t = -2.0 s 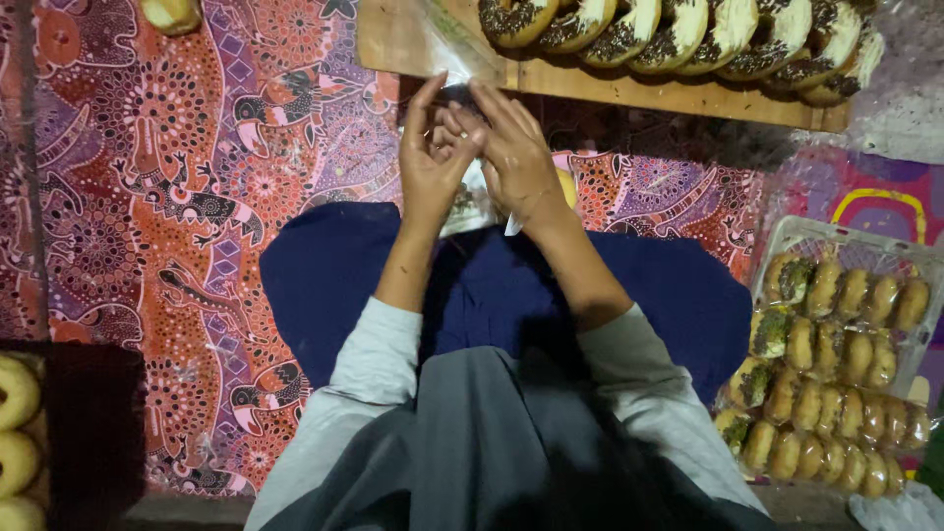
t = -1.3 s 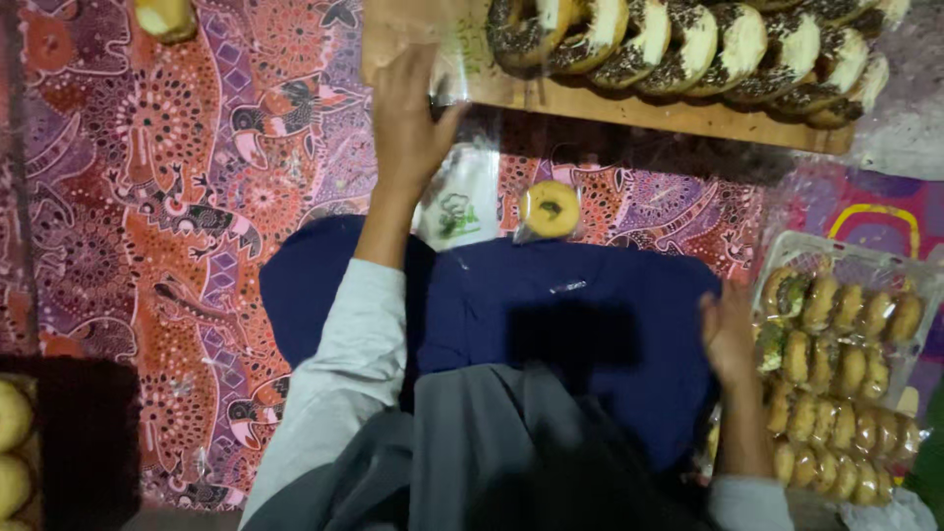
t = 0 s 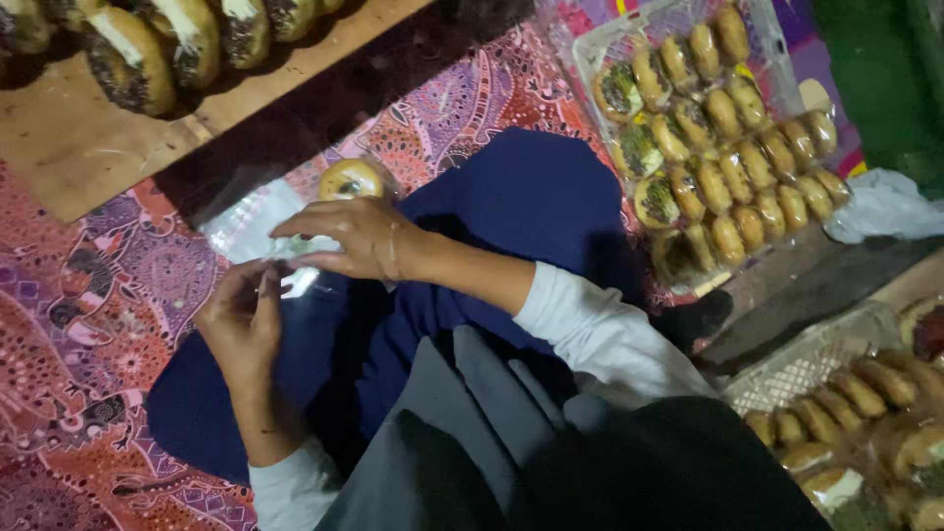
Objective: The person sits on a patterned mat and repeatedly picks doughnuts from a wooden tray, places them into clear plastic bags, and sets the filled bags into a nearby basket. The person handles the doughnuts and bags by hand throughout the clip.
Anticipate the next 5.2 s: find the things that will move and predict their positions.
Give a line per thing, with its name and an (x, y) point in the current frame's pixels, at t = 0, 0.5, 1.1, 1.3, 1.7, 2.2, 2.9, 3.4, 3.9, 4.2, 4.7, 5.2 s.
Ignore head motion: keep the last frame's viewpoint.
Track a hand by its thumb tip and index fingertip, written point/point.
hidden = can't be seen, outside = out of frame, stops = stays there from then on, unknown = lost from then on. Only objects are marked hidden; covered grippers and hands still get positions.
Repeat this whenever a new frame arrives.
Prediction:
chocolate and cream doughnut: (133, 62) (133, 62) (133, 62) (133, 62) (146, 65) (164, 215) (137, 361) (161, 475) (141, 471) (139, 464) (240, 421) (127, 436)
clear plastic bag with green logo: (299, 263) (253, 252) (257, 207) (170, 220) (127, 219) (169, 212) (138, 364) (137, 467) (119, 471) (126, 468) (224, 425) (119, 441)
left hand: (280, 272)/(277, 263) (261, 244)/(252, 239) (231, 243)/(233, 196) (140, 207)/(129, 205) (64, 240)/(68, 211) (115, 239)/(126, 176) (213, 375)/(176, 365) (157, 456)/(151, 443) (126, 476)/(112, 466) (111, 481)/(88, 464) (172, 450)/(202, 417) (120, 487)/(146, 479)
right hand: (305, 265)/(296, 251) (304, 265)/(280, 243) (286, 273)/(255, 233) (249, 199)/(240, 191) (198, 103)/(130, 2) (187, 254)/(143, 159) (195, 351)/(163, 311) (124, 482)/(94, 484) (244, 339)/(223, 323) (222, 402)/(208, 377) (227, 385)/(219, 380) (148, 377)/(178, 370)

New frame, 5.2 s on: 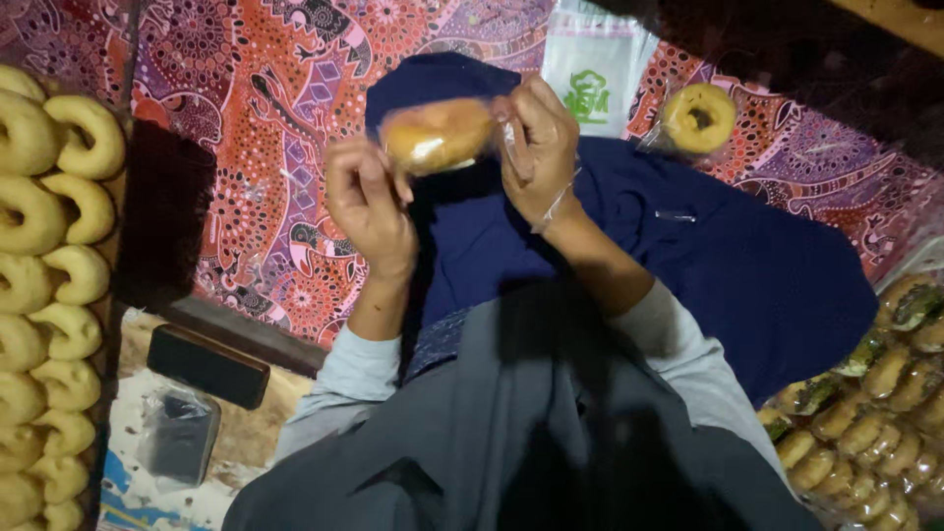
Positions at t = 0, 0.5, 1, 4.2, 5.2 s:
chocolate and cream doughnut: (437, 136) (458, 171) (711, 125) hidden hidden
clear plastic bag with green logo: (437, 136) (455, 170) (703, 125) hidden hidden
clear plastic bag with green logo: hidden hidden hidden (630, 82) (839, 86)
left hand: (376, 162)/(388, 177) (422, 196)/(420, 209) (672, 102)/(660, 100) (619, 71)/(628, 60) (812, 109)/(858, 83)
right hand: (504, 114)/(509, 132) (522, 188)/(528, 177) (730, 112)/(742, 104) outside (851, 106)/(874, 67)

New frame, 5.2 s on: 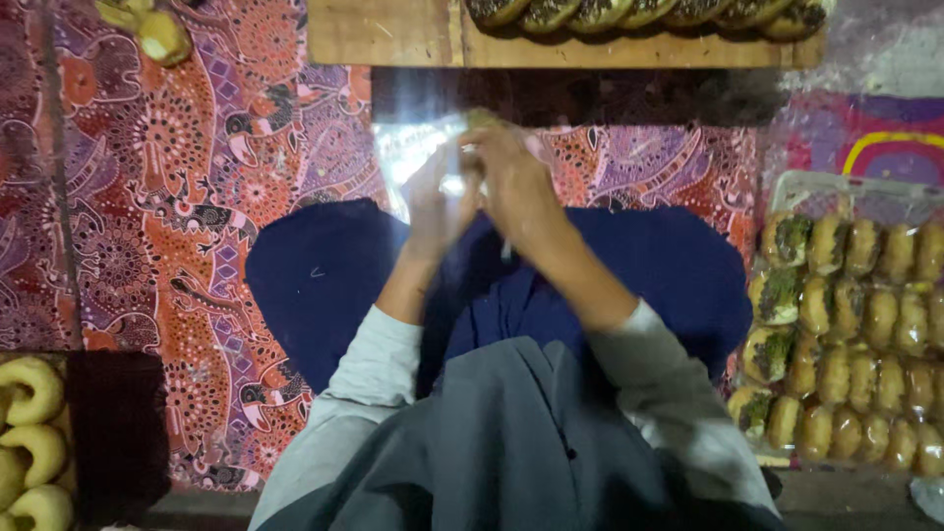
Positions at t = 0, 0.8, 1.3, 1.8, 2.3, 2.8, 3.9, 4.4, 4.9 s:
chocolate and cream doughnut: (499, 9) outside (395, 89) (342, 134) (254, 333) (233, 331) (263, 286) (481, 168) (486, 159)
clear plastic bag with green logo: (460, 148) (332, 57) (354, 63) (299, 133) (225, 321) (203, 326) (256, 285) (479, 168) (486, 159)
left hand: (465, 165)/(461, 144) (307, 72)/(343, 51) (350, 92)/(390, 49) (413, 207)/(401, 180) (256, 297)/(271, 285) (248, 309)/(258, 300) (277, 307)/(284, 318) (411, 164)/(395, 145) (423, 170)/(424, 158)
right hand: (479, 155)/(475, 126) (485, 35)/outside (410, 136)/(430, 52) (386, 168)/(394, 101) (281, 310)/(279, 300) (328, 233)/(318, 210) (358, 265)/(365, 260) (504, 150)/(517, 130) (441, 127)/(471, 103)

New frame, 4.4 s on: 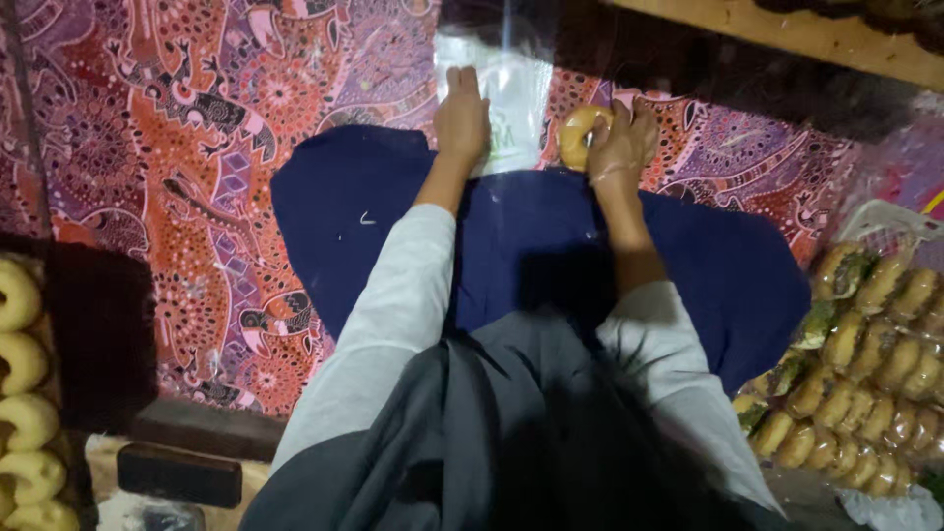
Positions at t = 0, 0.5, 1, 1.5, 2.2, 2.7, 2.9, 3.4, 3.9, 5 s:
chocolate and cream doughnut: hidden hidden hidden hidden hidden outside outside outside outside (329, 283)
clear plastic bag with green logo: (499, 103) (504, 109) (504, 100) (537, 102) outside outside outside outside outside (341, 264)
left hand: (485, 97)/(474, 69) (498, 109)/(504, 96) (517, 112)/(516, 95) (531, 93)/(529, 73) (524, 82)/(502, 13) outside outside outside (502, 76)/(475, 42) (322, 246)/(326, 233)
right hand: (596, 113)/(617, 93) (538, 65)/(576, 43) (533, 84)/(551, 62) (573, 103)/(577, 63) (538, 47)/outside outside outside (429, 4)/outside (477, 24)/outside (356, 219)/(322, 192)

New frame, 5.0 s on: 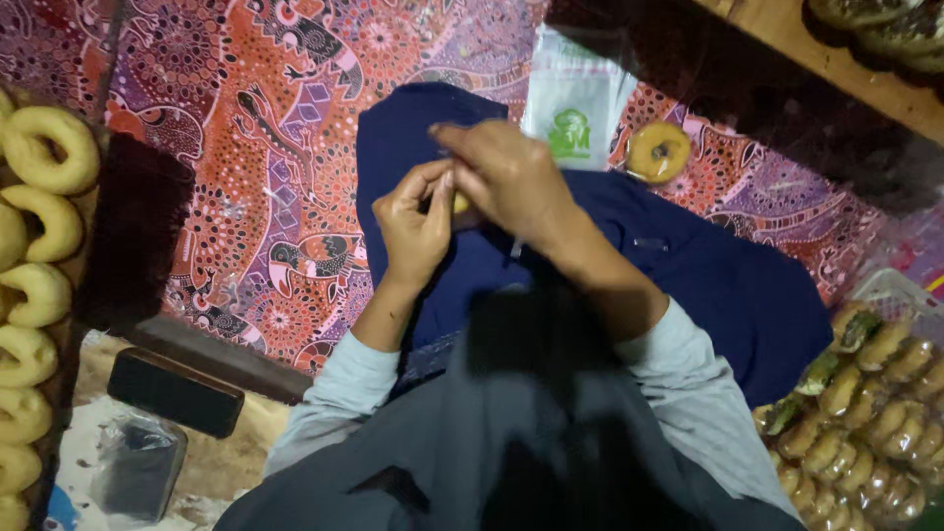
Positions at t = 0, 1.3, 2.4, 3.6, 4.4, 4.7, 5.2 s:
chocolate and cream doughnut: (462, 202) (471, 176) (657, 168) stops
clear plastic bag with green logo: (465, 195) (469, 175) (656, 169) stops
chocolate and cream doughnut: hidden hidden hidden hidden outside (595, 36) (424, 210)
clear plastic bag with green logo: (572, 106) (572, 106) (616, 112) outside outside (577, 55) (437, 194)
left hand: (445, 177)/(449, 168) (443, 192)/(441, 206) (606, 81)/(599, 27) outside (641, 61)/(610, 20) (602, 146)/(609, 98) (395, 168)/(404, 161)
right hand: (478, 163)/(462, 128) (516, 181)/(529, 190) (646, 104)/(660, 83) unknown

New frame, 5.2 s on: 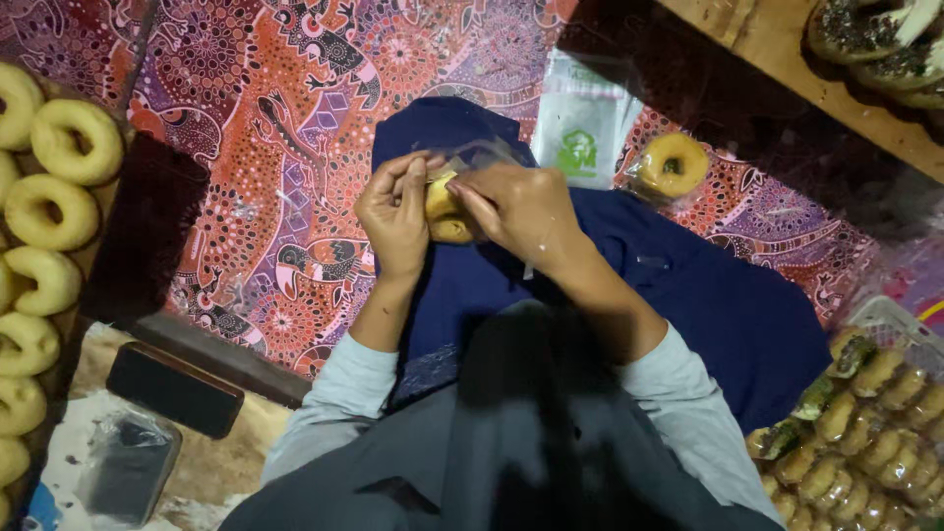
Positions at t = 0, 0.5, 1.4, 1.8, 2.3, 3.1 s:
chocolate and cream doughnut: (673, 165) (673, 165) (673, 165) (673, 165) (679, 158) (693, 143)
clear plastic bag with green logo: (671, 167) (671, 167) (671, 167) (671, 167) (677, 159) (691, 143)
chocolate and cream doughnut: (451, 207) (458, 186) (442, 181) (452, 168) (697, 153) (647, 139)
clear plastic bag with green logo: (460, 189) (462, 171) (441, 179) (456, 164) (700, 152) (657, 140)
left hand: (420, 161)/(429, 154) (427, 165)/(429, 149) (402, 179)/(398, 204) (427, 184)/(422, 209) (670, 136)/(651, 120) (657, 136)/(660, 118)
right hand: (458, 187)/(458, 178) (520, 150)/(516, 121) (496, 154)/(505, 174) (529, 163)/(542, 151) (733, 144)/(722, 147) (772, 152)/(726, 136)

